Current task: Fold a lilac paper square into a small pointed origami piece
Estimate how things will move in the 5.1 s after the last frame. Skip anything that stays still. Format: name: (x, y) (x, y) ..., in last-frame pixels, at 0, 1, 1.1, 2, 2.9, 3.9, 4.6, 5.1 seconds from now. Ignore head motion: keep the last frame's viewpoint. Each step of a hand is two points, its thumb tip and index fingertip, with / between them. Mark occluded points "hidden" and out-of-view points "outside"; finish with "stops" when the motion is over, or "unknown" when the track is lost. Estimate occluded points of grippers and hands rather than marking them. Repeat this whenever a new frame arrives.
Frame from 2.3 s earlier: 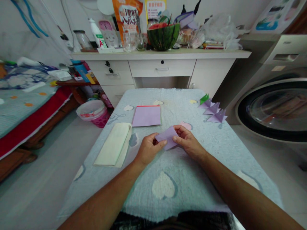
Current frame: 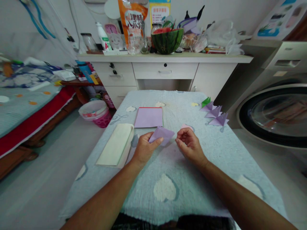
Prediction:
left hand: (164, 139)/(162, 138) (164, 142)/(154, 131) (163, 141)/(154, 132) (164, 142)/(157, 128) (160, 141)/(161, 132) (162, 142)/(163, 138) (164, 144)/(167, 138) (163, 145)/(168, 142)

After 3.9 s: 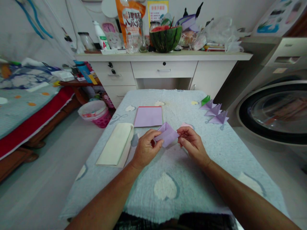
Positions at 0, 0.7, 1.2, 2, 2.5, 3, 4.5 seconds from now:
left hand: (162, 140)/(163, 136) (164, 143)/(166, 137) (163, 144)/(168, 141) (164, 143)/(168, 136) (163, 144)/(169, 140) (164, 144)/(169, 139) (166, 146)/(168, 143)

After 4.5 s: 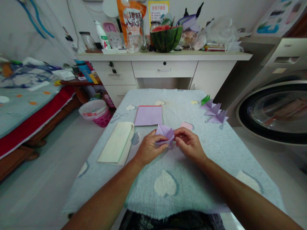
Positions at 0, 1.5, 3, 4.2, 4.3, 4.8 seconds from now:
folded lilac origami paper: (165, 134) (165, 135) (165, 136) (168, 141) (168, 141) (170, 142)
left hand: (166, 144)/(168, 142) (161, 143)/(166, 142) (170, 142)/(169, 138) (172, 144)/(170, 145) (172, 145)/(171, 144) (174, 148)/(171, 147)
right hand: (175, 138)/(174, 136) (174, 142)/(171, 141) (171, 139)/(173, 140) (172, 137)/(174, 142) (173, 137)/(175, 142) (177, 134)/(180, 144)

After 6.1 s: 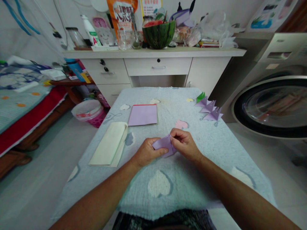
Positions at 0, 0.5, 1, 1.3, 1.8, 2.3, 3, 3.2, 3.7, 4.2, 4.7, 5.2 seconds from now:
left hand: (168, 151)/(166, 149) (169, 152)/(166, 150) (170, 153)/(166, 151) (170, 154)/(167, 151) (169, 154)/(166, 151) (167, 151)/(166, 145) (166, 149)/(165, 138) (166, 149)/(164, 141) (167, 150)/(163, 146) (166, 150)/(164, 148) (166, 150)/(165, 148) (167, 152)/(166, 150)
right hand: (170, 139)/(172, 144) (171, 140)/(167, 139) (169, 141)/(168, 143) (169, 141)/(169, 143) (169, 141)/(169, 139) (171, 141)/(169, 135) (169, 142)/(167, 137) (168, 144)/(166, 137) (168, 144)/(168, 143) (167, 147)/(168, 145) (166, 146)/(168, 146) (170, 143)/(172, 149)

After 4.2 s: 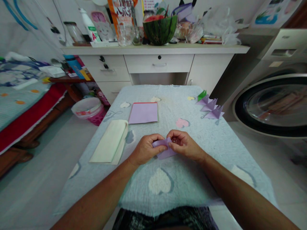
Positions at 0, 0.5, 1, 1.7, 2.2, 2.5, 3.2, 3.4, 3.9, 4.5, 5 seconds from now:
right hand: (167, 145)/(169, 143) (167, 144)/(169, 144) (171, 141)/(173, 147) (169, 144)/(170, 146) (170, 144)/(170, 144) (169, 144)/(169, 145) (169, 145)/(171, 146) (169, 145)/(170, 146) (169, 144)/(172, 149) (170, 144)/(171, 145) (174, 133)/(171, 141)

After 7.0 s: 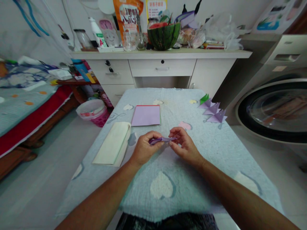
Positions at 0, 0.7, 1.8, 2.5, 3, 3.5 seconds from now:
left hand: (163, 143)/(162, 141) (158, 140)/(155, 132) (160, 142)/(159, 133) (158, 142)/(163, 141) (159, 141)/(161, 139) (158, 145)/(164, 142)
right hand: (170, 143)/(170, 135) (172, 140)/(173, 140) (172, 141)/(169, 136) (177, 134)/(175, 133) (173, 136)/(172, 138) (172, 138)/(172, 137)

